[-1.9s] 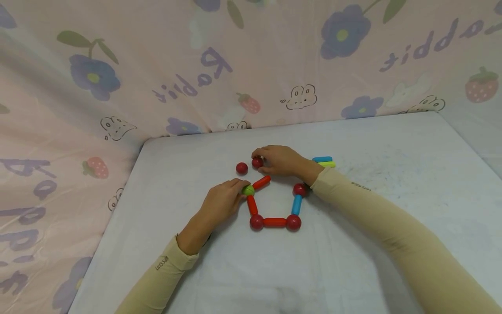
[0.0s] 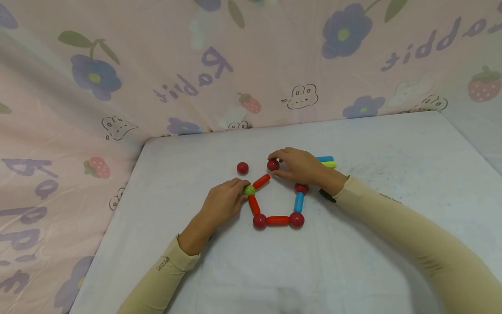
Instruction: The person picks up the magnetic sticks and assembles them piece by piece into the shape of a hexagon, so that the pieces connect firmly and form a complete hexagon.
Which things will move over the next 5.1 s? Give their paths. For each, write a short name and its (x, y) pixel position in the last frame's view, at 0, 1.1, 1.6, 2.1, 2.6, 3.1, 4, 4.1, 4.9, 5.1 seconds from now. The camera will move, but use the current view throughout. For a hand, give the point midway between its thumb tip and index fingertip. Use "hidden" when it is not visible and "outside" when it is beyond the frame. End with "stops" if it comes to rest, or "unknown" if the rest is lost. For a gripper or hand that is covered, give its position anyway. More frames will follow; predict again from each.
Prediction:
magnetic stick and ball chain: (260, 222) (260, 222) (260, 222) (261, 222) (263, 222) (265, 222) (267, 222) (268, 223) (270, 224) (272, 224)
red magnetic ball: (273, 165) (280, 171) (282, 171) (277, 172) (274, 172) stops
right hand: (274, 168) (280, 174) (284, 174) (278, 175) (275, 174) (278, 173) (325, 165) (328, 165) (331, 170) (331, 170)

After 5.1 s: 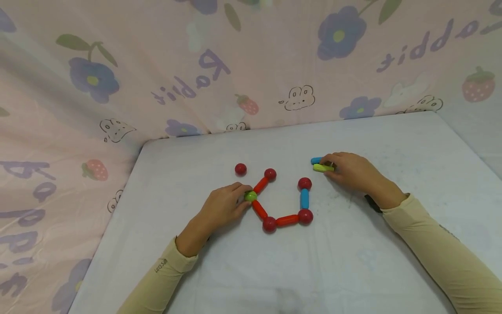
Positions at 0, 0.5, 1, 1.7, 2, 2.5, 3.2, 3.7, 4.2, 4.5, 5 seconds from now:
yellow-green magnetic stick: (323, 167) (323, 167) (324, 163) (313, 165) (308, 164) (298, 164) (292, 165) (286, 167) (284, 171) (281, 173) (282, 177)
right hand: (328, 171) (329, 171) (328, 166) (316, 167) (312, 166) (303, 167) (296, 167) (290, 170) (287, 173) (285, 176) (286, 178)

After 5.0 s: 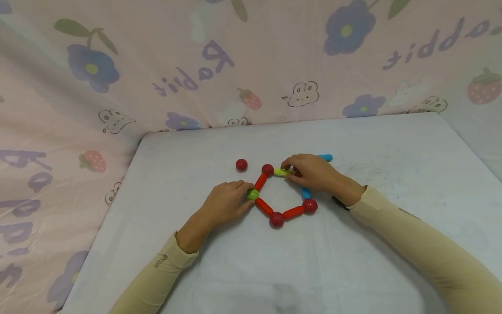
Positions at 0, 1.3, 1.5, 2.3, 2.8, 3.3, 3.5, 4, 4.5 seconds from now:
magnetic stick and ball chain: (277, 220) (279, 220) (282, 221) (282, 221) (285, 225) stops
red magnetic ball: (267, 170) (266, 170) (267, 172) (267, 173) (259, 179) (248, 185) stops
yellow-green magnetic stick: (283, 174) (283, 173) (282, 174) (283, 173) (274, 177) (261, 179) stops
left hand: (255, 197) (256, 199) (257, 200) (270, 172) (262, 180) (249, 187) stops
right hand: (287, 175) (315, 176) stops

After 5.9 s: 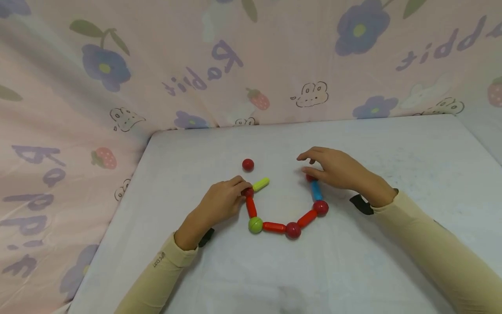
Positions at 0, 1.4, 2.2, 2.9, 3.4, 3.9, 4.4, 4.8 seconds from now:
red magnetic ball: (248, 165) (248, 165) (248, 165) (247, 166) (248, 165) (250, 163) (258, 162) (265, 167)
right hand: (304, 167) (253, 162) (251, 166) (249, 167) (250, 168) (252, 166) (260, 166) (266, 170)

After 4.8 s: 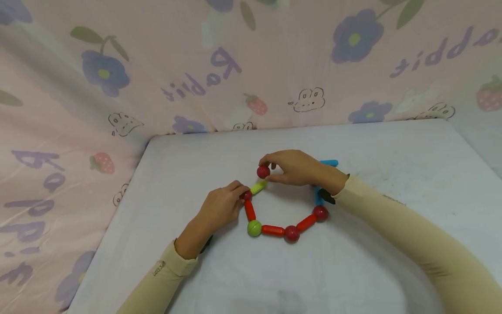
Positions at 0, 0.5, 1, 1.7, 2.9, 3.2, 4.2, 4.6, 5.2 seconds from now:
red magnetic ball: (264, 172) (273, 180) stops
blue magnetic stick: (329, 163) (329, 163) (329, 163) (329, 163) (327, 164) (327, 165) (328, 160) (316, 165) (307, 169)
right hand: (265, 174) (275, 183) (274, 182) (275, 181) (329, 168) (331, 168) (332, 163) (321, 167) (312, 172)

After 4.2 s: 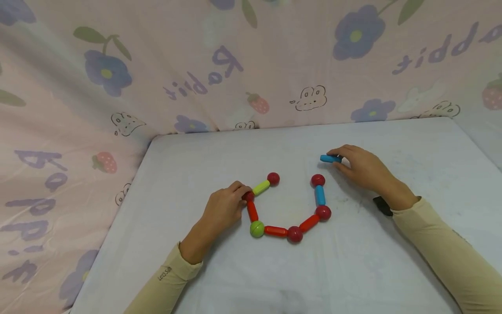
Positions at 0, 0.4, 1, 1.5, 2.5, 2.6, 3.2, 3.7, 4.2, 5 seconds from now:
magnetic stick and ball chain: (295, 234) (295, 234) (294, 234) (298, 233) (299, 234) (299, 234) (300, 233) (309, 233) stops
blue magnetic stick: (330, 159) (319, 163) (309, 168) (303, 172) (289, 177) stops
left hand: (249, 198) (249, 197) (249, 198) (251, 198) (252, 199) (252, 199) (252, 199) (257, 202) (271, 181) (289, 180)
right hand: (335, 162) (324, 166) (314, 170) (307, 175) (292, 180) (292, 180) (310, 179) (324, 176) stops

